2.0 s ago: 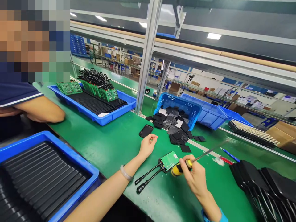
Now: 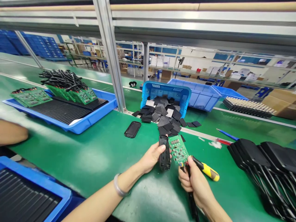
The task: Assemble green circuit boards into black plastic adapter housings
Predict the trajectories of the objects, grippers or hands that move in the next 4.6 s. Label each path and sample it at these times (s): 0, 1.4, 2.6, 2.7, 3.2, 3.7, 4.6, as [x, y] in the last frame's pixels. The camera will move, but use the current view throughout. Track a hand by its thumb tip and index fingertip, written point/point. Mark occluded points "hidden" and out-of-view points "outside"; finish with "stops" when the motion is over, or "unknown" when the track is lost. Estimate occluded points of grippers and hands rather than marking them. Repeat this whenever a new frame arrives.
yellow and black screwdriver: [196, 162] [196, 162] [196, 162] [196, 162] [196, 162] [196, 162] [181, 134]
green circuit board with cables: [179, 150] [183, 150] [171, 152] [168, 152] [168, 154] [170, 162] [168, 165]
black housing shell with button holes: [164, 152] [161, 152] [165, 153] [163, 152] [168, 154] [171, 160] [168, 167]
left hand: [166, 145]/[170, 146] [155, 137]/[172, 148] [173, 157]/[174, 143] [173, 154]/[174, 145] [170, 150]/[172, 145] [173, 159]/[170, 151] [169, 160]/[158, 138]
right hand: [186, 156]/[185, 178] [194, 156]/[191, 181] [177, 168]/[180, 150] [175, 170]/[178, 151] [180, 164]/[179, 151] [176, 165]/[181, 176] [169, 138]/[173, 141]

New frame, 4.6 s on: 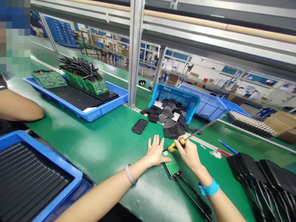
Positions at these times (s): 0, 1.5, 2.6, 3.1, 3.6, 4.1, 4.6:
yellow and black screwdriver: [190, 137] [193, 162] stops
green circuit board with cables: [171, 164] [176, 157] [162, 149] [161, 149] stops
black housing shell with button holes: [169, 166] [175, 157] [159, 149] stops
left hand: [172, 161]/[163, 138] [177, 160]/[180, 145] [166, 144]/[167, 141] [165, 149]/[167, 142] [169, 154]/[171, 145] [166, 148]/[169, 142] [163, 149]/[166, 144]
right hand: [176, 139]/[179, 143] [178, 164]/[178, 165] [169, 170]/[170, 167] [170, 165]/[168, 175] [166, 164]/[164, 178] [175, 165]/[171, 170] [171, 168]/[168, 173]

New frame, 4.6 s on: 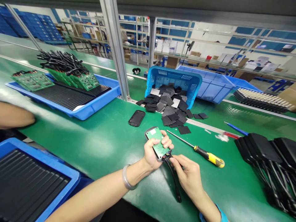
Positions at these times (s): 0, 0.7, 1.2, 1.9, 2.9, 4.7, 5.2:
green circuit board with cables: [158, 143] [159, 146] [159, 144] [183, 141] [186, 141] [188, 136] hidden
black housing shell with button holes: [156, 143] [157, 144] [158, 144] [179, 143] [182, 142] [192, 136] [179, 143]
black housing back cover: [136, 118] [136, 118] [136, 118] [136, 118] [138, 119] hidden [184, 144]
left hand: [160, 141]/[164, 134] [164, 151]/[168, 142] [162, 144]/[166, 139] [168, 133]/[168, 128] [140, 113]/[137, 114] unknown
right hand: [171, 159]/[169, 163] [169, 157]/[169, 162] [168, 160]/[165, 157] [188, 147]/[178, 147] [185, 147]/[179, 146] [196, 141]/[183, 139] [180, 153]/[182, 138]

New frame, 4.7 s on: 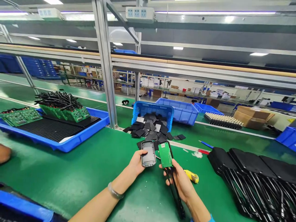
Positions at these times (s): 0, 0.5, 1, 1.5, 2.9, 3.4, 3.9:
black housing shell with button holes: [168, 154] [157, 162] [156, 164] [159, 158] [157, 175] [160, 164] [221, 156]
black housing back cover: hidden [155, 159] [152, 160] [155, 160] [154, 168] [160, 161] [221, 153]
right hand: [170, 158]/[163, 159] [159, 172]/[161, 158] [158, 174]/[160, 158] [165, 168]/[163, 161] [166, 173]/[160, 166] [163, 172]/[162, 158] [221, 156]/[224, 151]

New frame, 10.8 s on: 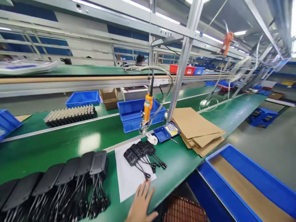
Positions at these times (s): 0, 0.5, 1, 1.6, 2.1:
bunch of assembled black adapters: [139, 152] [140, 151] [137, 154] [134, 159] [136, 165]

